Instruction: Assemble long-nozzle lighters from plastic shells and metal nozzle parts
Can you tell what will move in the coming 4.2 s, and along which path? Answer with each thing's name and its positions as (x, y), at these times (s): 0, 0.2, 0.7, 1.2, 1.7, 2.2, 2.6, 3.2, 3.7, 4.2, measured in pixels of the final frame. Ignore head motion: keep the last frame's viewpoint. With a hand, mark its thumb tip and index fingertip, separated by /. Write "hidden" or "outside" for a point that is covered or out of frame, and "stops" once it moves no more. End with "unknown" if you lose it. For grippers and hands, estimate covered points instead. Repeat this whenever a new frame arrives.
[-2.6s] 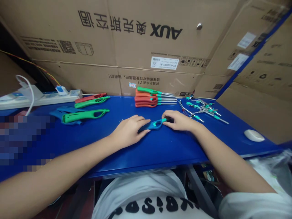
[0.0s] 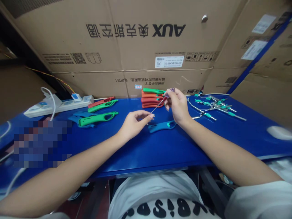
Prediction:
small purple-handled screwdriver: (162, 101) (162, 100) (162, 100) (162, 99) (161, 101) (162, 102) (158, 107) (156, 108) (155, 108) (154, 110)
left hand: (157, 116)/(154, 117) (156, 115)/(154, 117) (153, 112)/(152, 113) (153, 113)/(152, 113) (157, 120)/(153, 111) (153, 119)/(153, 119) (156, 124)/(156, 124) (155, 126)/(154, 122) (155, 125)/(154, 124) (156, 133)/(158, 123)
right hand: (167, 86)/(165, 95) (167, 86)/(166, 95) (169, 85)/(167, 95) (168, 86)/(166, 96) (165, 90)/(165, 97) (163, 94)/(162, 98) (155, 104)/(153, 93) (155, 106)/(150, 93) (152, 109)/(149, 95) (150, 112)/(147, 98)

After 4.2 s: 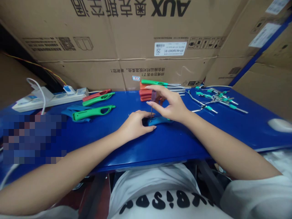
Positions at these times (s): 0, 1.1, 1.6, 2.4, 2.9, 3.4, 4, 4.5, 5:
left hand: (155, 127)/(157, 117) (154, 126)/(153, 120) stops
right hand: (149, 105)/(145, 89) (147, 105)/(144, 91) (150, 101)/(142, 90) (150, 101)/(140, 91) (148, 102)/(145, 94) (149, 99)/(143, 92) (147, 103)/(144, 96) (149, 101)/(139, 93) (147, 104)/(143, 96)

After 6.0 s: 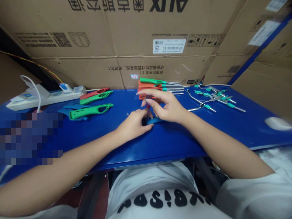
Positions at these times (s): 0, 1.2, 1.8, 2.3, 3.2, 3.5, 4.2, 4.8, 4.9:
blue long-nozzle lighter: (156, 120) (154, 121) (160, 120) (155, 120) (155, 120) (161, 116) (155, 82) stops
small purple-handled screwdriver: (149, 105) hidden (149, 108) (149, 107) (149, 108) (169, 91) (206, 84) (205, 86) (204, 86)
left hand: (152, 124)/(151, 120) (156, 125)/(153, 121) (154, 125)/(153, 118) (155, 125)/(153, 119) (155, 125)/(152, 119) (152, 125)/(153, 114) (144, 84)/(145, 79) stops
right hand: (148, 100)/(138, 94) (141, 108)/(139, 103) (147, 103)/(139, 98) (147, 102)/(138, 101) (146, 103)/(139, 102) (163, 88)/(166, 90) (203, 84)/(203, 86) (201, 86)/(200, 87) (200, 86)/(200, 88)

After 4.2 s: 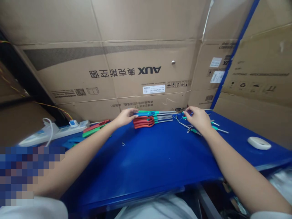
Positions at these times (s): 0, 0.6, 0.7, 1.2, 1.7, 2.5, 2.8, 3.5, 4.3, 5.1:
blue long-nozzle lighter: (146, 114) (146, 114) (146, 114) (147, 114) (146, 114) (147, 122) (149, 128) stops
small purple-handled screwdriver: (187, 113) (187, 114) (187, 114) (183, 122) hidden hidden hidden hidden hidden hidden
red long-nozzle lighter: (146, 125) (146, 125) (146, 125) (146, 125) (152, 135) (148, 129) (148, 135) stops
green long-nozzle lighter: (148, 111) (148, 111) (148, 111) (148, 111) (148, 111) (150, 113) (152, 113) (150, 116) (147, 118) (147, 118)
green lighter shell half: (93, 131) (93, 131) (93, 131) (93, 131) (93, 131) (93, 131) (93, 131) (93, 131) (102, 128) (151, 147)
left hand: (139, 116)/(139, 112) (140, 117)/(139, 113) (140, 117)/(139, 113) (139, 117)/(140, 114) (139, 116)/(139, 114) (142, 118)/(143, 112) (143, 121)/(146, 115) (141, 121)/(143, 115) (98, 133)/(100, 130) (148, 154)/(149, 143)
right hand: (185, 112)/(185, 114) (184, 114)/(184, 115) (184, 114)/(184, 115) (181, 124)/(182, 122) (167, 128)/(166, 129) (164, 119)/(161, 114) (163, 119)/(160, 117) (168, 126)/(169, 126) (163, 125)/(164, 126) (160, 153)/(162, 150)

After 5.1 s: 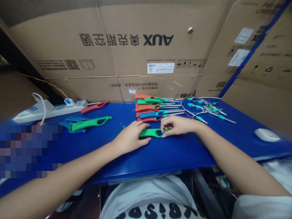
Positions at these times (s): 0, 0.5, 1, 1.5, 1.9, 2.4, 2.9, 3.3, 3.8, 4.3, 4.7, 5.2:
green lighter shell half: (153, 132) (156, 124) (161, 141) (159, 139) stops
green lighter shell half: (151, 136) (152, 131) (154, 129) (156, 126) stops
thin white tube and wire insert: hidden hidden hidden hidden hidden hidden hidden hidden (194, 96) (166, 123) (163, 132) (165, 127)
left hand: (149, 138)/(151, 127) (148, 136)/(150, 120) (153, 136)/(152, 133) (153, 145)/(153, 140) (151, 142)/(150, 140) (164, 123)/(166, 120) (186, 106)/(188, 106) (188, 107)/(189, 107) (181, 108)/(183, 98) (158, 127)/(159, 125) (156, 127)/(155, 127) (157, 131)/(158, 128)
right hand: (162, 138)/(163, 135) (168, 119)/(171, 121) (178, 113)/(180, 115) (203, 113)/(202, 111) (205, 107)/(204, 106) (208, 105)/(206, 103) (207, 106)/(204, 104) (204, 111)/(203, 109) (201, 101)/(201, 101) (176, 128)/(173, 127) (174, 133)/(170, 133) (176, 129)/(175, 128)

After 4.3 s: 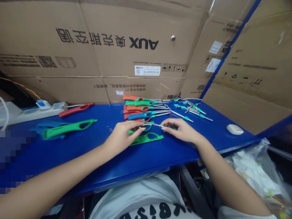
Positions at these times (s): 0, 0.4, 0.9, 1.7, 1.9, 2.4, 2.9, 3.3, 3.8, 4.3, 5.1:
thin white tube and wire insert: (154, 124) (151, 133) (153, 128) (153, 136) (153, 139) (153, 138) (154, 137) (154, 136) (155, 137) (155, 137) (152, 143)
left hand: (146, 128)/(147, 126) (144, 129)/(143, 128) (145, 132)/(147, 129) (144, 136)/(145, 134) (144, 137)/(147, 137) (144, 136)/(147, 136) (143, 135)/(147, 135) (144, 134)/(147, 135) (142, 138)/(146, 139) (142, 141)/(146, 138) (141, 147)/(138, 150)
right hand: (163, 128)/(161, 128) (162, 133)/(158, 133) (164, 129)/(162, 129) (165, 137)/(162, 136) (165, 138)/(162, 138) (165, 135)/(161, 136) (165, 136)/(162, 138) (166, 136)/(162, 138) (166, 136)/(162, 138) (166, 136)/(163, 138) (160, 144)/(156, 140)

